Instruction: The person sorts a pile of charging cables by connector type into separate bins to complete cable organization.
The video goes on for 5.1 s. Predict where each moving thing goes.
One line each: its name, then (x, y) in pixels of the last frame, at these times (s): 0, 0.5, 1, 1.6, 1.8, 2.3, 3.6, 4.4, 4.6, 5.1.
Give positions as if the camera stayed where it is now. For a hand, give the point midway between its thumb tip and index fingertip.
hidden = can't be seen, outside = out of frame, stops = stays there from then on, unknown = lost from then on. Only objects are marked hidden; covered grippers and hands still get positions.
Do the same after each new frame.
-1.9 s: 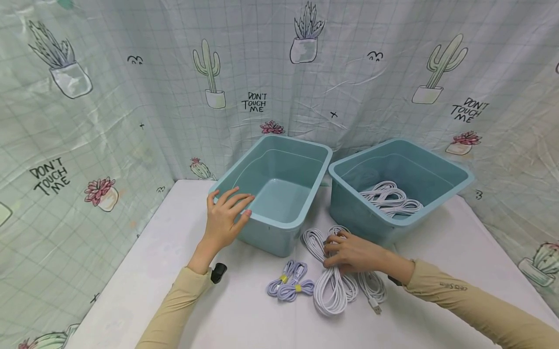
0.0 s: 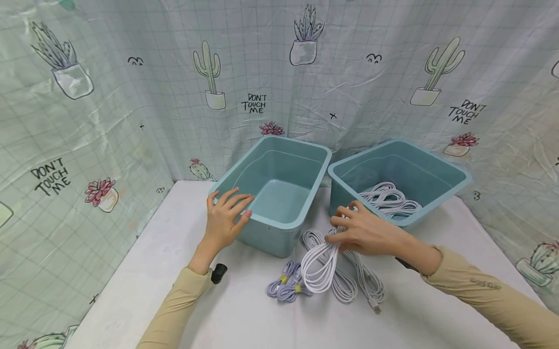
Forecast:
coiled white cable: (334, 243) (347, 224) (367, 201) (386, 181) (395, 176) (408, 166) (392, 202) stops
right hand: (332, 249) (344, 229) (363, 205) (386, 183) (391, 179) (409, 168) (412, 160) (413, 171) (408, 178) (395, 200)

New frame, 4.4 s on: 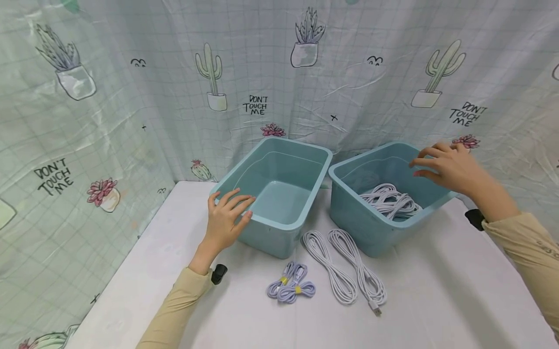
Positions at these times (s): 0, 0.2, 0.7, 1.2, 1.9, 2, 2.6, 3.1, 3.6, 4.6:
right hand: (413, 172) (409, 180) (396, 202) (377, 219) (345, 241) (342, 245) (333, 267) (329, 269) (327, 268) (321, 269)

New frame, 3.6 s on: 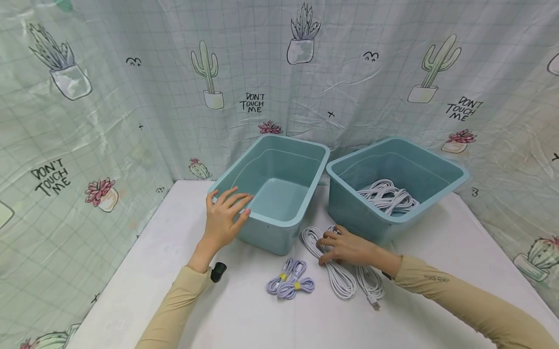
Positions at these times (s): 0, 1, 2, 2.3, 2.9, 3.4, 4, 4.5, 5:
coiled white cable: (328, 262) (321, 261) (324, 252) (328, 246) (326, 241) (337, 218) (359, 188) (379, 159) (394, 150)
right hand: (325, 264) (319, 265) (324, 256) (328, 251) (328, 244) (340, 221) (361, 188) (384, 162) (397, 151)

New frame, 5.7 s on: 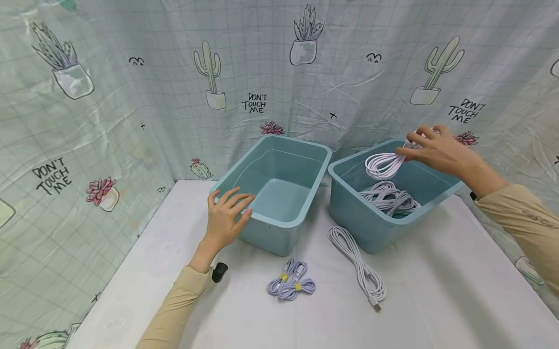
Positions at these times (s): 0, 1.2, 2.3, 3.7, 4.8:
coiled white cable: (401, 157) (388, 194) stops
right hand: (408, 158) (405, 162) (382, 191) (359, 258) (358, 268)

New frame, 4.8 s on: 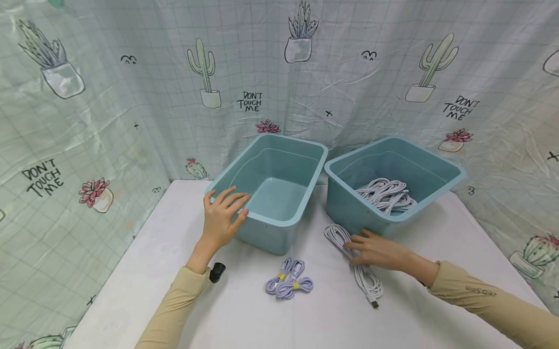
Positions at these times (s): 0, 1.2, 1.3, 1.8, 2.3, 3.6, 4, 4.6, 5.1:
coiled white cable with USB plug: (355, 261) (335, 267) (335, 266) (335, 261) (331, 256) (330, 235) (325, 244) (326, 233) (341, 206)
right hand: (355, 266) (331, 273) (331, 272) (329, 266) (324, 262) (319, 242) (316, 251) (315, 242) (332, 214)

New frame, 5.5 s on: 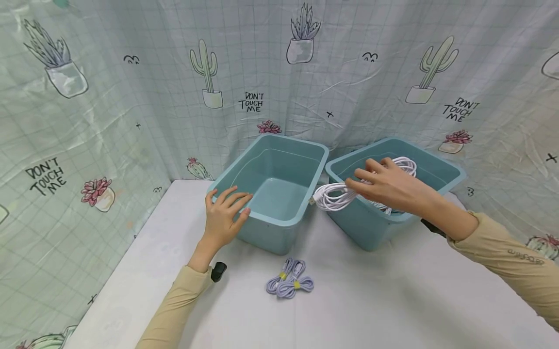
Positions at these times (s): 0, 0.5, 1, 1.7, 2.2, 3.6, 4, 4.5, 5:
coiled white cable with USB plug: (365, 183) (388, 165) (405, 152) (404, 149) (390, 189) stops
right hand: (356, 192) (379, 170) (394, 157) (399, 152) (401, 159) (390, 194) (375, 207) (334, 240) (303, 275)

